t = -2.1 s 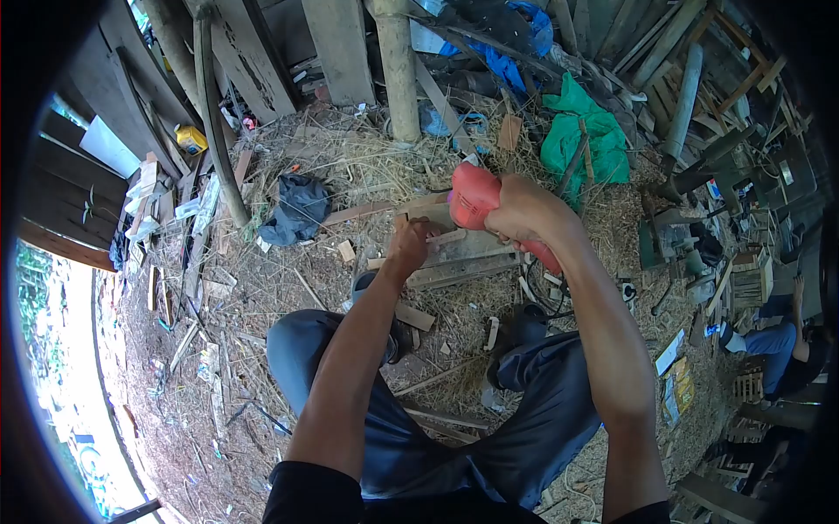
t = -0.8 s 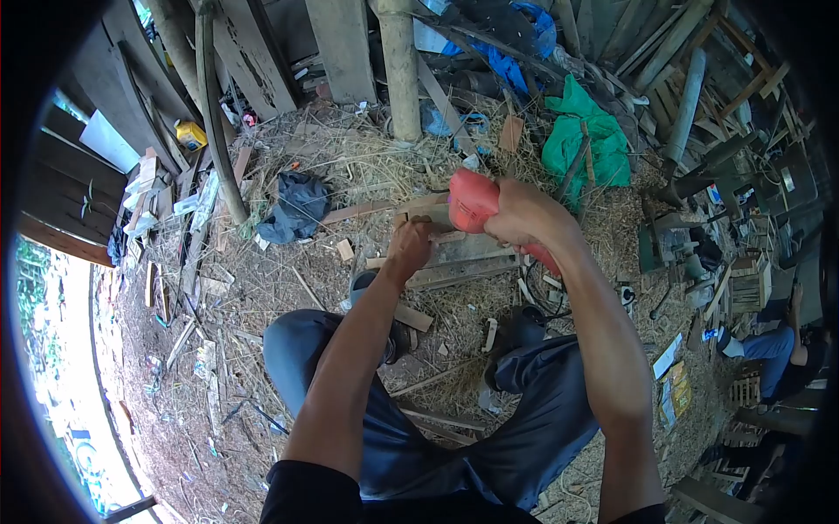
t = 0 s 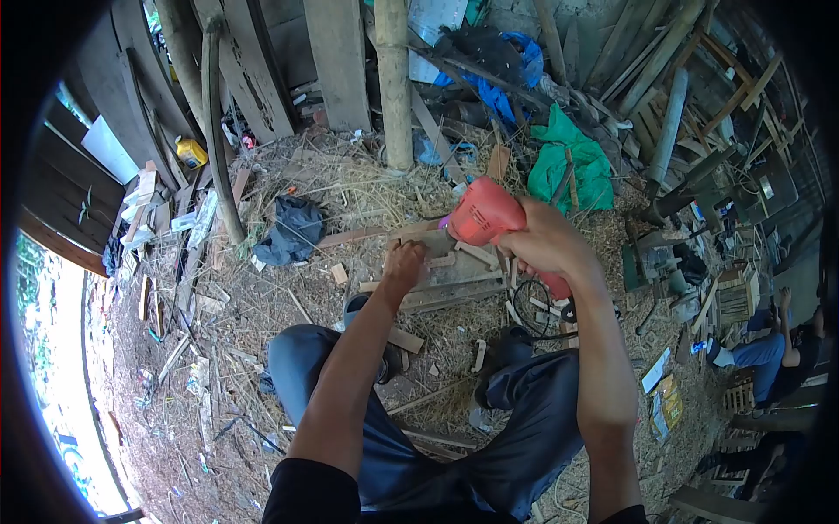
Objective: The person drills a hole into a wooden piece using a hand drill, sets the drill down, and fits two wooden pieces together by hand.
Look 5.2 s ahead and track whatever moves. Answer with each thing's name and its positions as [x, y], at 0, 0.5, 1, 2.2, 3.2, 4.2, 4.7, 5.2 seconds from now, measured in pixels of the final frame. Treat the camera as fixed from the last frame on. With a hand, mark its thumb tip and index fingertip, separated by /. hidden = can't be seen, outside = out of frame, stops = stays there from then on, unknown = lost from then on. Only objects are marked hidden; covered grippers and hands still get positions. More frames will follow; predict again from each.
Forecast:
red electric drill: [490, 217] [566, 211] [604, 203] [573, 200] [571, 200] [546, 205] [549, 208] [566, 200]
small notched wooden strip: [439, 261] [447, 232] [452, 167] [419, 128] [420, 127] [433, 140] [412, 140] [425, 137]
left hand: [426, 265]/[427, 253] [446, 246]/[444, 235] [449, 173]/[454, 179] [423, 135]/[427, 142] [423, 135]/[428, 147] [432, 151]/[427, 150] [407, 144]/[399, 141] [423, 142]/[424, 142]
right hand: [508, 240]/[510, 221] [567, 246]/[569, 219] [600, 243]/[605, 218] [585, 266]/[591, 219] [581, 263]/[586, 217] [552, 261]/[564, 213] [560, 271]/[571, 224] [572, 265]/[584, 218]

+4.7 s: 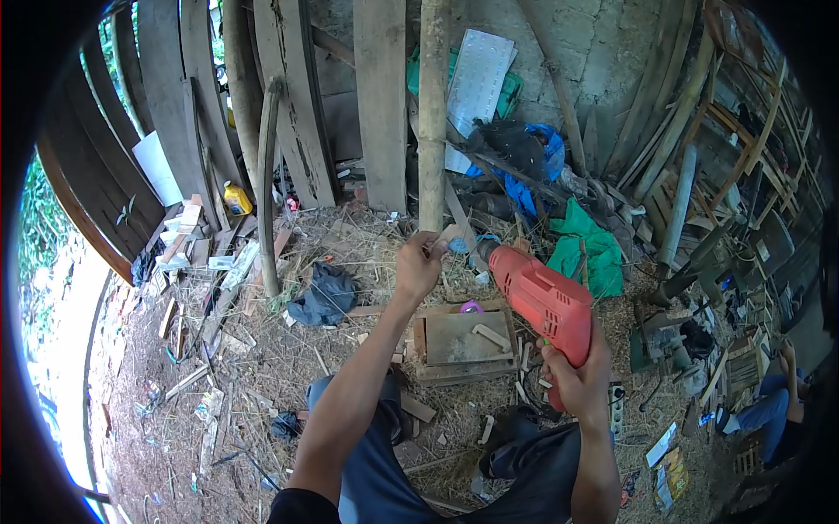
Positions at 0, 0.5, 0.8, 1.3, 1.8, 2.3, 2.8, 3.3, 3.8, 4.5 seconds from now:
small notched wooden strip: [446, 237] [456, 236] [456, 237] [459, 239] [461, 241] [464, 247] [459, 232] stops
left hand: [442, 240]/[435, 237] [454, 241]/[455, 240] [455, 242]/[453, 240] [455, 245]/[452, 243] [460, 249]/[457, 247] [466, 251]/[459, 245] [449, 248]/[451, 236] [449, 245]/[457, 233] [455, 244]/[457, 237] [453, 246]/[455, 240]

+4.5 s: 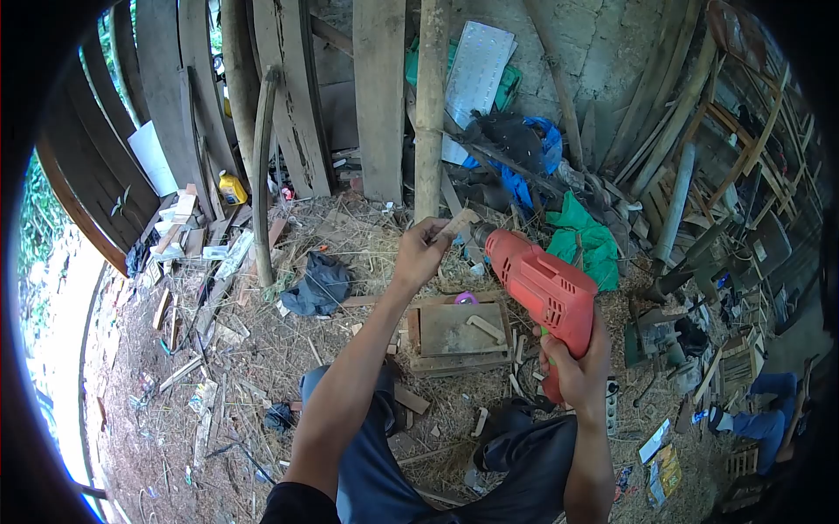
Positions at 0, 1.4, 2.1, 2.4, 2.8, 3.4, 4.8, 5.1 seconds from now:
left hand: [449, 235]/[451, 229] [460, 248]/[457, 241] [447, 234]/[447, 223] stops

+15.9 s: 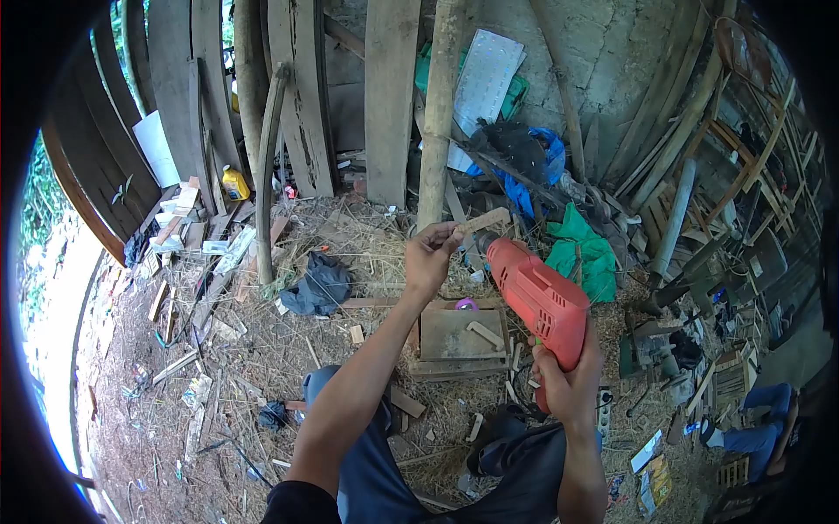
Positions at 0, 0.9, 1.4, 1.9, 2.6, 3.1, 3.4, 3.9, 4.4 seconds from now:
red electric drill: [543, 297] [537, 297] [548, 297] [554, 297] [562, 295] [553, 297] stops
small notched wooden strip: [481, 221] [490, 228] [482, 223] [448, 230] [463, 223] [466, 225] stops

